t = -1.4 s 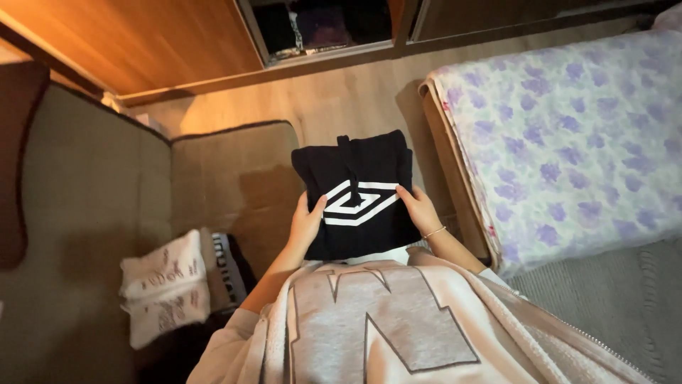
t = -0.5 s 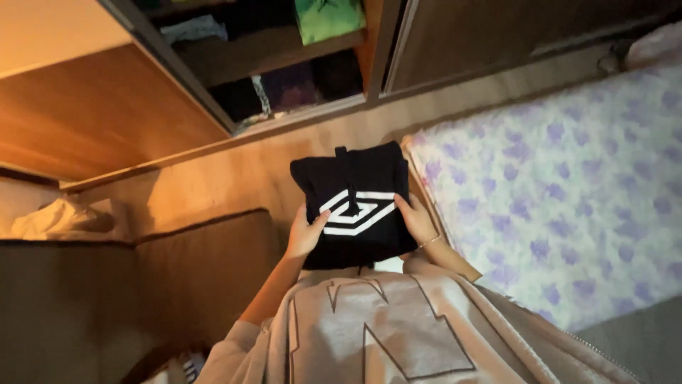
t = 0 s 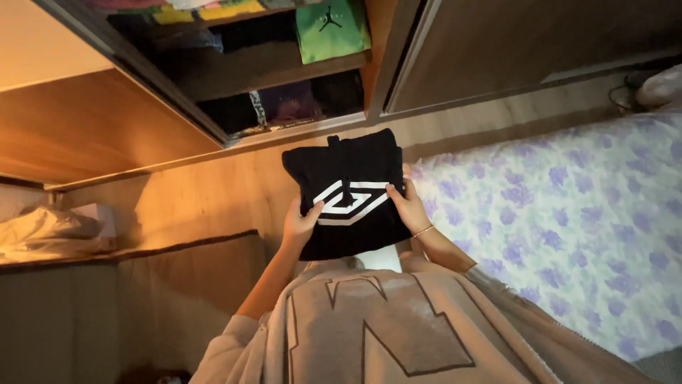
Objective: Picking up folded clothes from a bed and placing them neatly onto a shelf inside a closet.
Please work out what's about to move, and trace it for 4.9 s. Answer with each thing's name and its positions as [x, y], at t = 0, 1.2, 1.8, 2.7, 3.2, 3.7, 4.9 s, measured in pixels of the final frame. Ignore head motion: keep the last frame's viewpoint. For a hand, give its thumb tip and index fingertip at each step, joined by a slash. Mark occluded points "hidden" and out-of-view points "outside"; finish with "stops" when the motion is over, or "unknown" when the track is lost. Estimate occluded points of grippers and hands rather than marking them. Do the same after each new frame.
folded black hoodie with white diamond logo: [346, 196] [330, 72] [330, 98] [331, 39] [326, 30] [327, 28] [325, 37]
left hand: [320, 201]/[311, 198] [318, 95]/[303, 90] [319, 106]/[308, 95] [308, 34]/[299, 22] [303, 46]/[291, 42] [301, 43]/[295, 42] [318, 79]/[301, 61]
right hand: [386, 183]/[393, 179] [357, 91]/[365, 87] [352, 95]/[361, 87] [350, 22]/[358, 15] [347, 56]/[350, 31] [352, 52]/[351, 32] [341, 68]/[350, 51]

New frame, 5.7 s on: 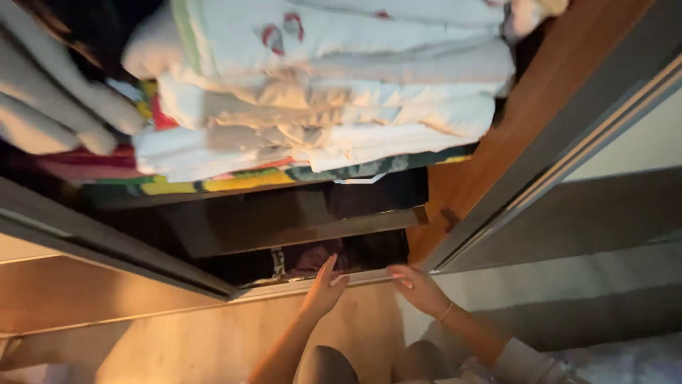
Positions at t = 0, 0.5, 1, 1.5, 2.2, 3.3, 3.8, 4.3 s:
left hand: [347, 281]/[335, 259] [346, 351]/[350, 322] outside outside unknown
right hand: [395, 283]/[389, 269] [406, 323]/[391, 310] outside outside unknown

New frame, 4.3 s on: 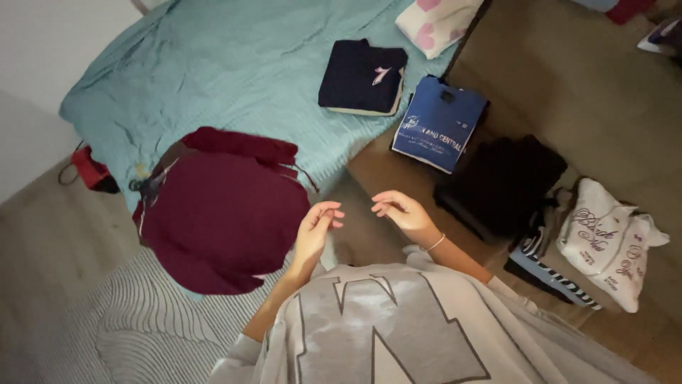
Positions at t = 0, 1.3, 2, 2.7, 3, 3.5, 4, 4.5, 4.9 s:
folded navy top with number 7: [362, 77] [362, 77] [360, 73] [357, 82] [359, 81] [357, 78] [369, 66] [408, 105] [443, 174]
left hand: [329, 212]/[338, 206] [325, 66]/[329, 67] [329, 74]/[326, 78] [320, 62]/[315, 87] [323, 66]/[324, 76] [332, 48]/[324, 64] [338, 30]/[331, 49] [384, 52]/[380, 66] [442, 104]/[432, 115]
right hand: [382, 206]/[375, 199] [384, 78]/[385, 73] [374, 70]/[388, 71] [379, 82]/[397, 85] [382, 65]/[391, 80] [382, 64]/[387, 74] [400, 49]/[401, 58] [446, 109]/[447, 120] [473, 205]/[471, 214]

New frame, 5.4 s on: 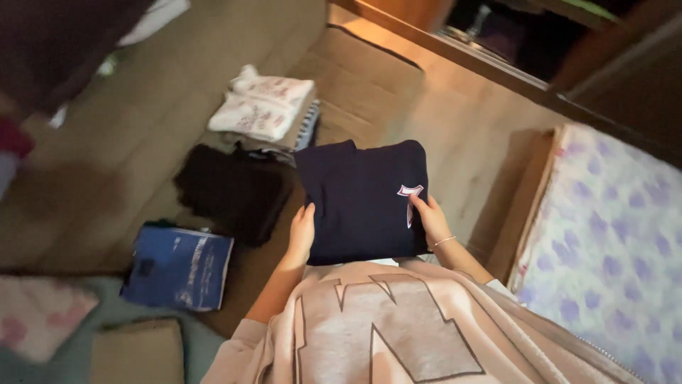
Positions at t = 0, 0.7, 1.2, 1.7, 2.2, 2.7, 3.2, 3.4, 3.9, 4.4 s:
folded navy top with number 7: [364, 203] [454, 143] [488, 97] [554, 54] [589, 29] outside outside outside [558, 29] [559, 25]
left hand: [312, 201]/[309, 203] [425, 102]/[408, 114] [467, 45]/[453, 66] [546, 19]/[526, 31] outside/[552, 6] outside outside outside [542, 11]/[534, 16] [539, 20]/[535, 20]
right hand: [407, 192]/[411, 189] [494, 158]/[494, 161] [526, 116]/[527, 124] [593, 69]/[596, 76] [630, 39]/[631, 48] outside/[644, 6] outside [629, 3]/[625, 12] [578, 31]/[583, 38] [574, 30]/[589, 29]

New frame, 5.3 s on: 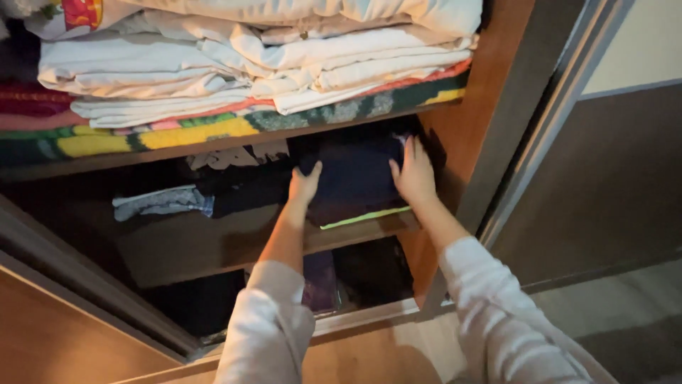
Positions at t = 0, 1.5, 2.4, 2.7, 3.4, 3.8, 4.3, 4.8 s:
folded navy top with number 7: [357, 176] [369, 170] [369, 170] [369, 170] [369, 170] [369, 170] [369, 170] hidden
left hand: [321, 164]/[301, 170] [340, 242]/[334, 210] [360, 268]/[341, 236] [358, 281]/[343, 255] [321, 288]/[342, 261] outside/[268, 350] unknown
right hand: [391, 160]/[409, 136] [376, 226]/[387, 195] [380, 257]/[387, 225] [394, 287]/[388, 263] [398, 332]/[371, 297] outside/[384, 341] unknown

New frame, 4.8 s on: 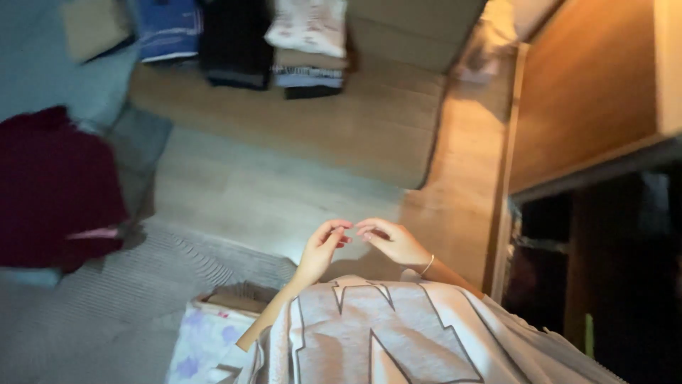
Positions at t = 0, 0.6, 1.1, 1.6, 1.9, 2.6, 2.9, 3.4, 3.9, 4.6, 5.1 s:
left hand: [340, 229]/[351, 224] [189, 210]/[196, 199] [122, 195]/[129, 186] [88, 117]/[90, 110] [65, 101]/[68, 94] outside outside outside outside [70, 29]/[76, 35] [72, 42]/[79, 57]
right hand: [367, 236]/[357, 226] [220, 208]/[210, 203] [174, 165]/[165, 164] [112, 83]/[101, 83] [89, 71]/[79, 73] outside outside outside outside [94, 12]/[105, 6] [109, 16]/[127, 15]

